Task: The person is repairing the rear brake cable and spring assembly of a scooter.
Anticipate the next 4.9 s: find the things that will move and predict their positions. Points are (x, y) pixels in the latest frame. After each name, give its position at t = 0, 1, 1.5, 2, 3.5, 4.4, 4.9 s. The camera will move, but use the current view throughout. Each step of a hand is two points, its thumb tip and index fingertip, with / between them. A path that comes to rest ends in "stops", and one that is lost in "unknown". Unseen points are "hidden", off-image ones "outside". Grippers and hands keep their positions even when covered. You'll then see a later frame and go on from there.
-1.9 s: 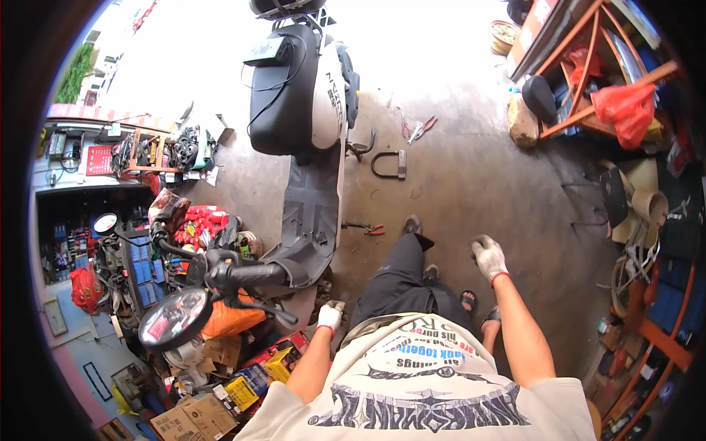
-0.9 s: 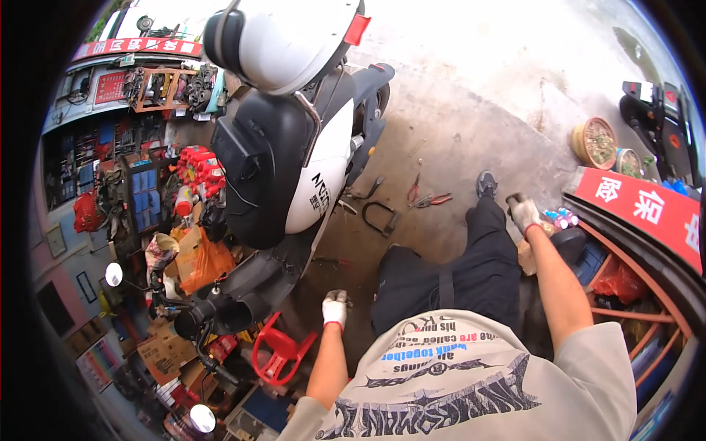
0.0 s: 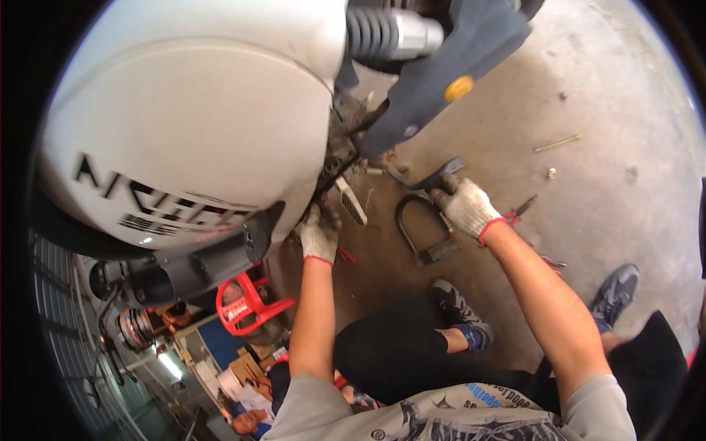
black brake cable with threaded end: (328, 183) (320, 194) (323, 187) (332, 181) (322, 202) hidden hidden
left hand: (315, 202)/(322, 199) (303, 207)/(309, 201) (312, 196)/(312, 189) (319, 194)/(321, 185) (312, 205)/(319, 193) (504, 154)/(493, 152) (482, 105)/(482, 103)
right hand: (435, 191)/(437, 186) (346, 181)/(337, 172) (374, 206)/(366, 195) (400, 199)/(397, 193) (478, 224)/(485, 210) (593, 107)/(594, 108) (572, 139)/(568, 133)

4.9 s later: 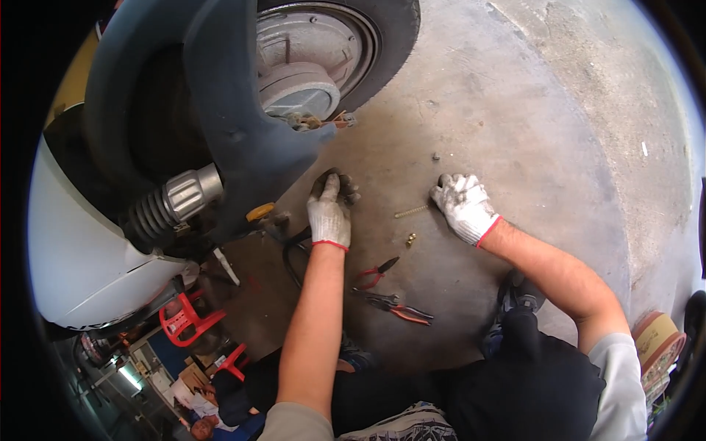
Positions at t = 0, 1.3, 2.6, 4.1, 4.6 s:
long brass coil spring: (414, 211) (451, 100) (372, 135) (349, 136) (348, 135)
left hand: (334, 176)/(337, 171) (330, 133)/(333, 130) (327, 138)/(333, 128) (318, 137)/(327, 125) (328, 132)/(319, 125)
right hand: (445, 202)/(442, 193) (486, 121)/(483, 100) (407, 132)/(406, 122) (356, 124)/(352, 114) (362, 128)/(357, 104)

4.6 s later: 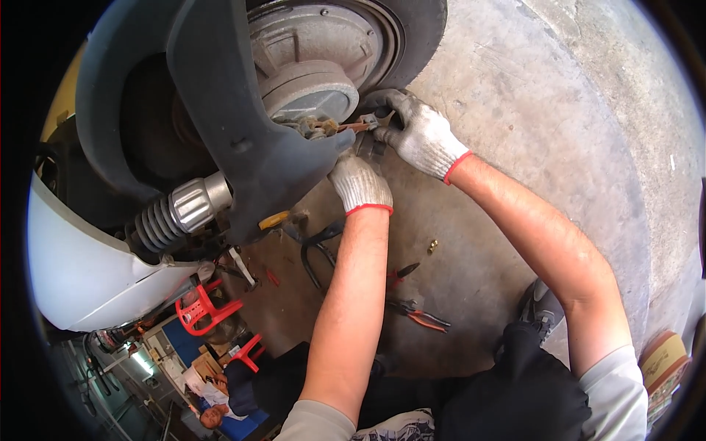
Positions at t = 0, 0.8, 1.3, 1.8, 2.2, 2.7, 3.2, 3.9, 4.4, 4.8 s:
black brake cable with threaded end: (361, 137) (364, 134) (356, 138) (354, 142) (362, 145) (373, 138) (369, 142) (377, 143) stops
brass barrel pin: (434, 243) (434, 243) (434, 243) (434, 243) (434, 243) (434, 243) (434, 243) (434, 243) (427, 239) (407, 171)
worn grey barrel pin: (368, 120) (368, 120) (368, 120) (368, 120) (368, 120) (368, 120) (369, 120) (434, 167) (447, 194) (456, 214)
left hand: (348, 132)/(338, 124) (360, 131)/(357, 125) (345, 131)/(336, 129) (351, 134)/(349, 130) (347, 135)/(349, 133) (350, 130)/(354, 127) (349, 133)/(352, 132) (351, 134)/(356, 134) stops
right hand: (384, 129)/(379, 103) (379, 129)/(381, 116) (372, 139)/(369, 126) (368, 140)/(378, 126) (379, 142)/(387, 131) (395, 121)/(394, 103) (370, 131)/(369, 100) (448, 176)/(441, 167) (429, 248)/(435, 242) (411, 183)/(408, 174)

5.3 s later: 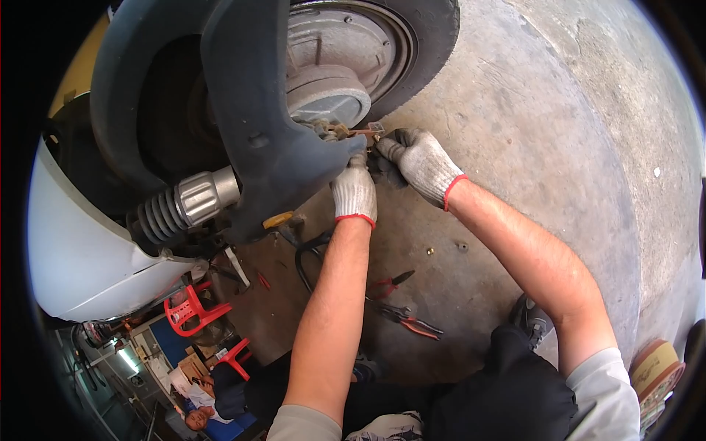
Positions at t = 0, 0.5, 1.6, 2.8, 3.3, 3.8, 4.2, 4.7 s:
left hand: (355, 142)/(353, 137) (354, 142)/(352, 136) (356, 143)/(361, 145) (359, 142)/(362, 142) (354, 137)/(362, 133) (350, 131)/(358, 126) (362, 139)/(354, 131) (333, 167)/(323, 163)
right hand: (382, 143)/(383, 155) (383, 136)/(389, 143) (380, 142)/(372, 125) (387, 136)/(378, 112) (384, 139)/(380, 119) (386, 136)/(383, 120) (384, 137)/(377, 122) (380, 139)/(377, 122)

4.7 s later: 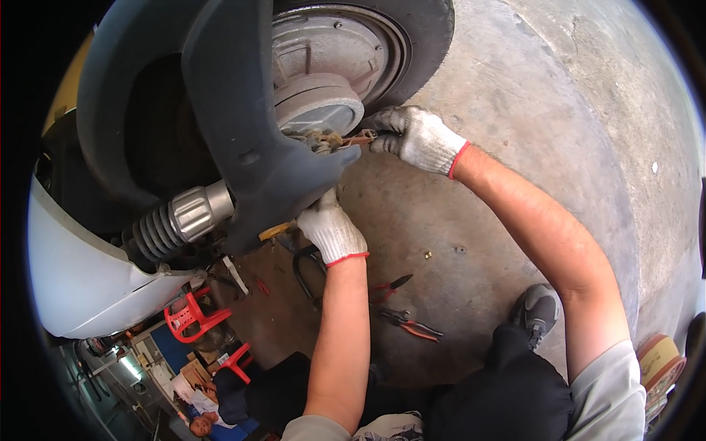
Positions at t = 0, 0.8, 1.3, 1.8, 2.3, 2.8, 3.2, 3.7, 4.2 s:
black brake cable with threaded end: hidden hidden hidden hidden hidden (320, 157) (328, 154) (341, 153) hidden
left hand: (328, 175)/(318, 170) (359, 129)/(347, 142) (325, 160)/(325, 147) (336, 150)/(337, 143) (304, 172)/(315, 161) (287, 183)/(291, 172) (291, 178)/(294, 167) (306, 160)/(302, 145) (318, 168)/(299, 149)

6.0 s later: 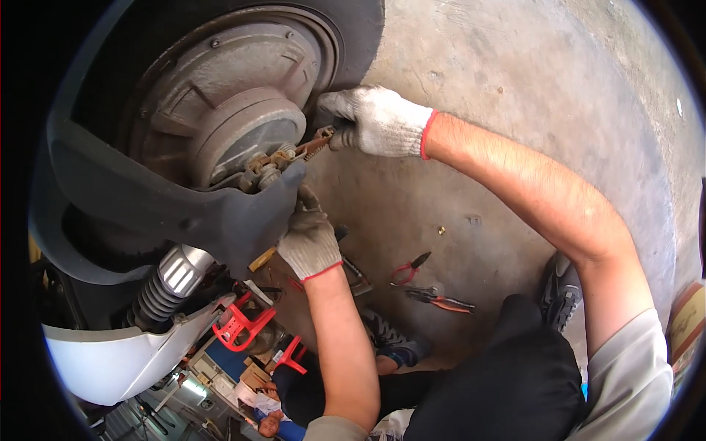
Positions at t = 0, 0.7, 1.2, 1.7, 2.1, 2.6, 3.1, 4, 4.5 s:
black brake cable with threaded end: (306, 163) (296, 161) (310, 151) (323, 160) (324, 164) hidden hidden hidden hidden
metal drum brake lever arm: (324, 135) (325, 123) (326, 125) (328, 133) (325, 139) (325, 142) (325, 142) (326, 140) (314, 150)
left hand: (268, 201)/(268, 183) (274, 189)/(274, 174) (270, 180)/(276, 160) (272, 174)/(271, 161) (267, 181)/(269, 164) (262, 192)/(278, 169) (266, 194)/(280, 173) (299, 163)/(311, 149) (300, 160)/(310, 149)
right hand: (337, 140)/(332, 121) (335, 131)/(330, 108) (341, 127)/(332, 111) (342, 137)/(335, 119) (340, 143)/(333, 123) (354, 138)/(333, 121) (336, 148)/(325, 134) (335, 144)/(322, 130) (348, 131)/(331, 121)

